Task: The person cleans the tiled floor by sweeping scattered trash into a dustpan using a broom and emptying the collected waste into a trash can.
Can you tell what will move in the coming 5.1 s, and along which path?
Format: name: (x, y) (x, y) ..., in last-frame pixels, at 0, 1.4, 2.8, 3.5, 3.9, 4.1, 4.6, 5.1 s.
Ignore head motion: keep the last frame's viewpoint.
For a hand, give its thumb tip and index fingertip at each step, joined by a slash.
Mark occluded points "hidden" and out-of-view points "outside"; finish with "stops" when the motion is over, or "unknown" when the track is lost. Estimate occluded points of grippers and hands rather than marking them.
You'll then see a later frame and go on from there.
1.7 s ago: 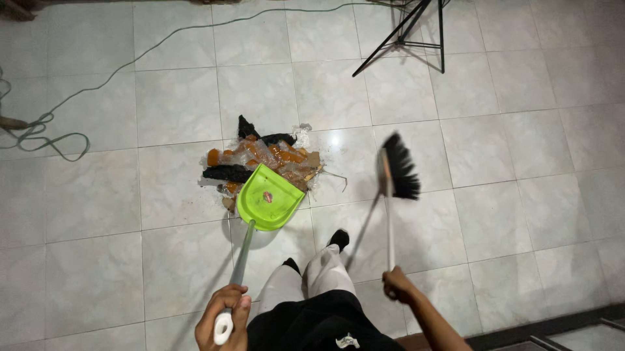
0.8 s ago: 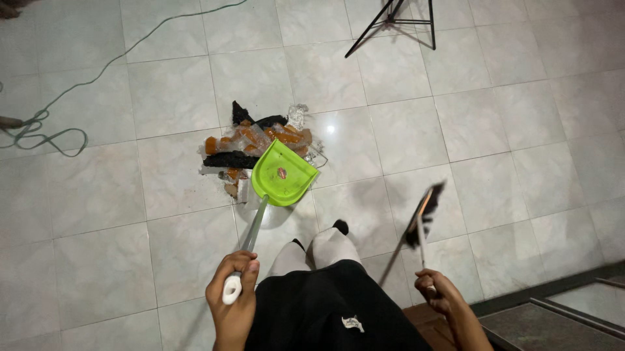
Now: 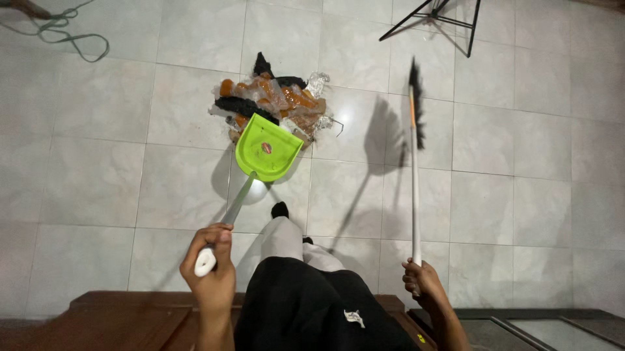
black-bristled broom with grey handle: (414, 141) (208, 230) (238, 229) (83, 250) (40, 230) (27, 179) (143, 125) (146, 144)
green long-handled dustpan: (266, 151) outside (32, 291) outside outside outside outside outside
left hand: (226, 232)/(226, 242) outside outside outside outside outside outside outside
right hand: (404, 264)/(407, 264) (368, 260)/(361, 262) (347, 247)/(345, 250) (220, 246)/(216, 253) (149, 216)/(148, 220) (144, 191)/(145, 192) (231, 195)/(232, 197) (240, 189)/(240, 191)

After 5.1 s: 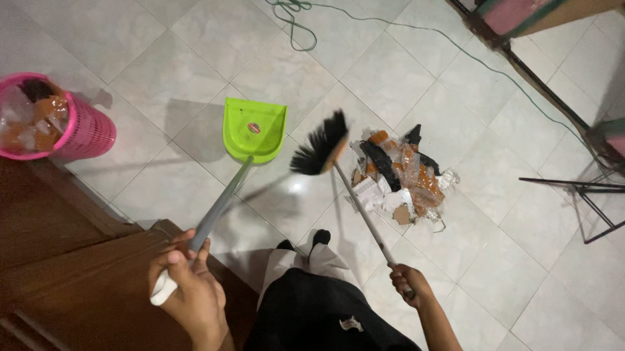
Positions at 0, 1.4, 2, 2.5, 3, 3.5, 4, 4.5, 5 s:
black-bristled broom with grey handle: (341, 174) (281, 201) (312, 218) (301, 165) (182, 192) (257, 67) (369, 100) (338, 51) (395, 13)
green long-handled dustpan: (254, 132) (239, 156) (244, 164) (206, 111) (76, 16) outside outside (308, 15) (347, 13)
left hand: (175, 248)/(182, 251) (161, 322)/(172, 310) (175, 292)/(180, 290) (143, 310)/(159, 292) (4, 176)/(33, 184) outside (110, 42)/(111, 49) (263, 53)/(259, 57) (315, 55)/(310, 57)
right hand: (396, 266)/(393, 266) (412, 308)/(404, 304) (417, 283)/(411, 281) (420, 270)/(413, 264) (288, 208)/(284, 207) (310, 143)/(312, 142) (367, 174)/(368, 177) (371, 146)/(371, 145) (417, 88)/(414, 87)

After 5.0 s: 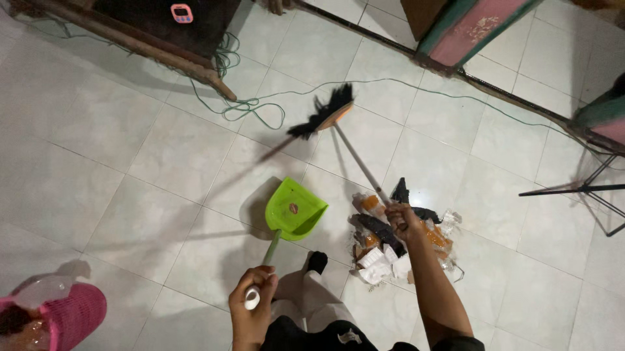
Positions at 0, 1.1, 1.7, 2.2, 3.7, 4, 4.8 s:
black-bristled broom with grey handle: (341, 134) (408, 245) (484, 281) (498, 335) (386, 340) (382, 336) (408, 350)
green long-handled dustpan: (293, 211) (302, 267) (333, 310) (378, 329) (378, 339) (373, 338) outside
clear plastic wrap with orange tape: (433, 237) (433, 237) (433, 237) (433, 237) (338, 263) (336, 263) (346, 258)
long black plastic scrap: (379, 230) (379, 230) (379, 230) (379, 230) (335, 279) (332, 274) hidden
small black plastic scrap: (400, 191) (400, 191) (400, 191) (400, 191) (369, 242) (365, 239) (387, 305)
crumpled white paper: (375, 264) (375, 264) (375, 264) (375, 264) (336, 294) (337, 290) (356, 292)
small wad of orange tape and plastic: (370, 203) (370, 203) (370, 203) (370, 203) (340, 254) (336, 250) (343, 307)
left hand: (273, 278)/(269, 286) (276, 316)/(269, 323) (327, 333)/(313, 335) (392, 330)/(377, 335) (421, 310)/(398, 312) (410, 310)/(391, 312) outside
right hand: (389, 204)/(385, 201) (437, 331)/(423, 321) outside outside outside outside outside

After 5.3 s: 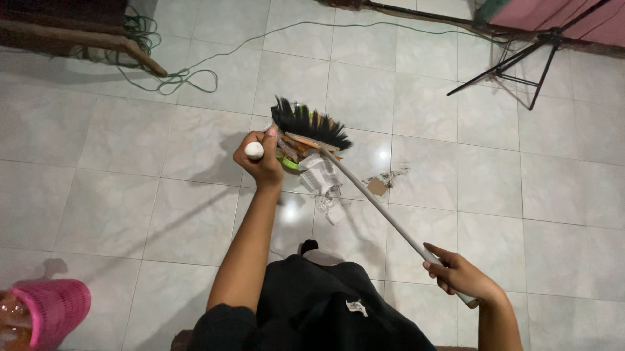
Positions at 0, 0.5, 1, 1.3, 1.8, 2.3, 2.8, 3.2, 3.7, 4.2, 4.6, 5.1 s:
black-bristled broom with grey handle: (339, 165) (311, 161) (247, 160) (202, 176) (117, 189) (25, 215) outside outside outside outside outside outside
green long-handled dustpan: (296, 145) (255, 148) (167, 153) (106, 178) (5, 213) outside outside outside outside outside outside outside
pink plastic waste basket: (41, 314) (41, 314) (41, 314) (41, 314) (41, 314) (41, 314) (41, 314) (41, 314) outside outside outside outside
clear plastic wrap with orange tape: (296, 148) (261, 147) (197, 153) (156, 175) (83, 201) (26, 252) (39, 296) (41, 325) outside outside (16, 304) outside
long black plastic scrap: hidden (242, 143) (176, 153) (141, 177) (63, 215) (22, 280) (58, 329) outside outside outside (31, 341) outside
crumpled black plastic scrap: hidden hidden hidden hidden hidden hidden (27, 309) (35, 337) outside outside outside outside
crumpled white paper: (318, 175) (290, 173) (227, 174) (185, 190) (110, 206) (40, 236) (70, 274) (74, 304) (56, 336) (28, 350) (6, 341) outside
orange tape strip: hidden hidden (218, 152) (182, 169) (264, 165) stops
left hand: (269, 130)/(267, 150) (210, 127)/(212, 153) (109, 149)/(121, 170) (51, 173)/(65, 196) outside outside outside outside outside outside outside outside
right hand: (421, 264)/(427, 249) (403, 254)/(410, 238) (338, 240)/(347, 221) (295, 234)/(305, 216) (230, 225)/(239, 202) (173, 175)/(178, 157) (119, 190)/(99, 170) (50, 263)/(42, 261) (66, 223)/(69, 219) (39, 189)/(42, 187) (45, 166)/(42, 167) (15, 115)/(17, 133)

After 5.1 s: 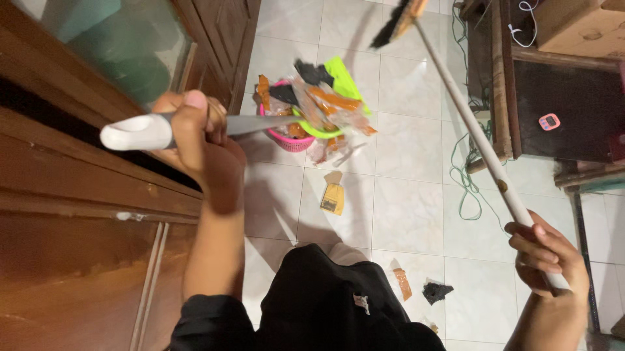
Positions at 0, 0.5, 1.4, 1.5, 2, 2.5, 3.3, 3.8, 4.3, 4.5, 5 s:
black-bristled broom with grey handle: (431, 51) (446, 106) (395, 83) (380, 63) (337, 118) (324, 114) (328, 137) (318, 131) (322, 106) (343, 86) (397, 125)
green long-handled dustpan: (326, 101) (271, 84) (279, 80) (279, 81) (279, 82) (278, 79) (280, 71) (268, 44) (274, 62) (274, 94) (287, 182)
clear plastic wrap with orange tape: (328, 105) (282, 94) (297, 104) (297, 105) (298, 111) (298, 112) (289, 98) (285, 89) (288, 90) stops
long black plastic scrap: (283, 95) (269, 51) (312, 84) (312, 86) (322, 88) (329, 90) (332, 89) (319, 76) stops
crumpled black plastic scrap: (313, 73) (293, 61) hidden hidden hidden hidden hidden hidden hidden (282, 74) (282, 74)
crumpled white paper: (337, 176) (341, 156) stops
left hand: (193, 103)/(195, 128) (337, 189)/(327, 182) (319, 194)/(309, 184) (322, 182)/(312, 172) (322, 175)/(309, 171) (319, 181)/(305, 177) (309, 193)/(314, 192) (298, 190)/(296, 190) (279, 195)/(267, 216) (261, 212)/(249, 238) (271, 215)/(263, 223)
right hand: (540, 227)/(517, 219) (507, 227)/(506, 231) (462, 235)/(457, 236) (470, 246)/(465, 250) (412, 256)/(403, 247) (409, 264)/(399, 247) (399, 246)/(391, 237) (365, 225)/(364, 215) (388, 216)/(384, 202) (423, 235)/(418, 214) (432, 251)/(426, 233)

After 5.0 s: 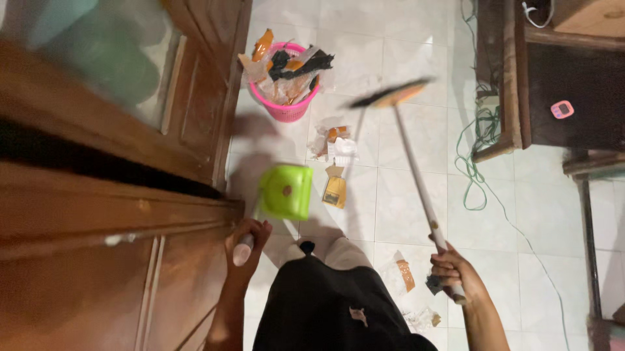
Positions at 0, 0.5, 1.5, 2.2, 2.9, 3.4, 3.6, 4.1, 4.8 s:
black-bristled broom with grey handle: (401, 124) (270, 165) (370, 207) (306, 173) (391, 277) (366, 255) (285, 244) (363, 276) (398, 189)
green long-handled dustpan: (285, 192) (293, 207) (274, 194) (297, 213) (306, 277) (325, 255) (336, 247) (322, 266) (321, 224)
crumpled white paper: (342, 150) (342, 150) (402, 174) (504, 248) stops
small wad of orange tape and plastic: (336, 134) (336, 134) (396, 156) (480, 235) stops
yellow cardboard packet: (335, 190) (335, 190) (340, 207) (363, 252) (360, 262) (367, 312) stops
left hand: (270, 228)/(261, 237) (298, 242)/(288, 242) (284, 231)/(273, 232) (306, 271)/(294, 257) outside/(259, 344) outside/(218, 322) outside/(211, 331) outside/(200, 338) (268, 295)/(281, 267)
right hand: (437, 258)/(431, 237) (354, 249)/(352, 240) (412, 291)/(409, 292) (368, 282)/(360, 277) outside outside outside outside (397, 334)/(395, 323)

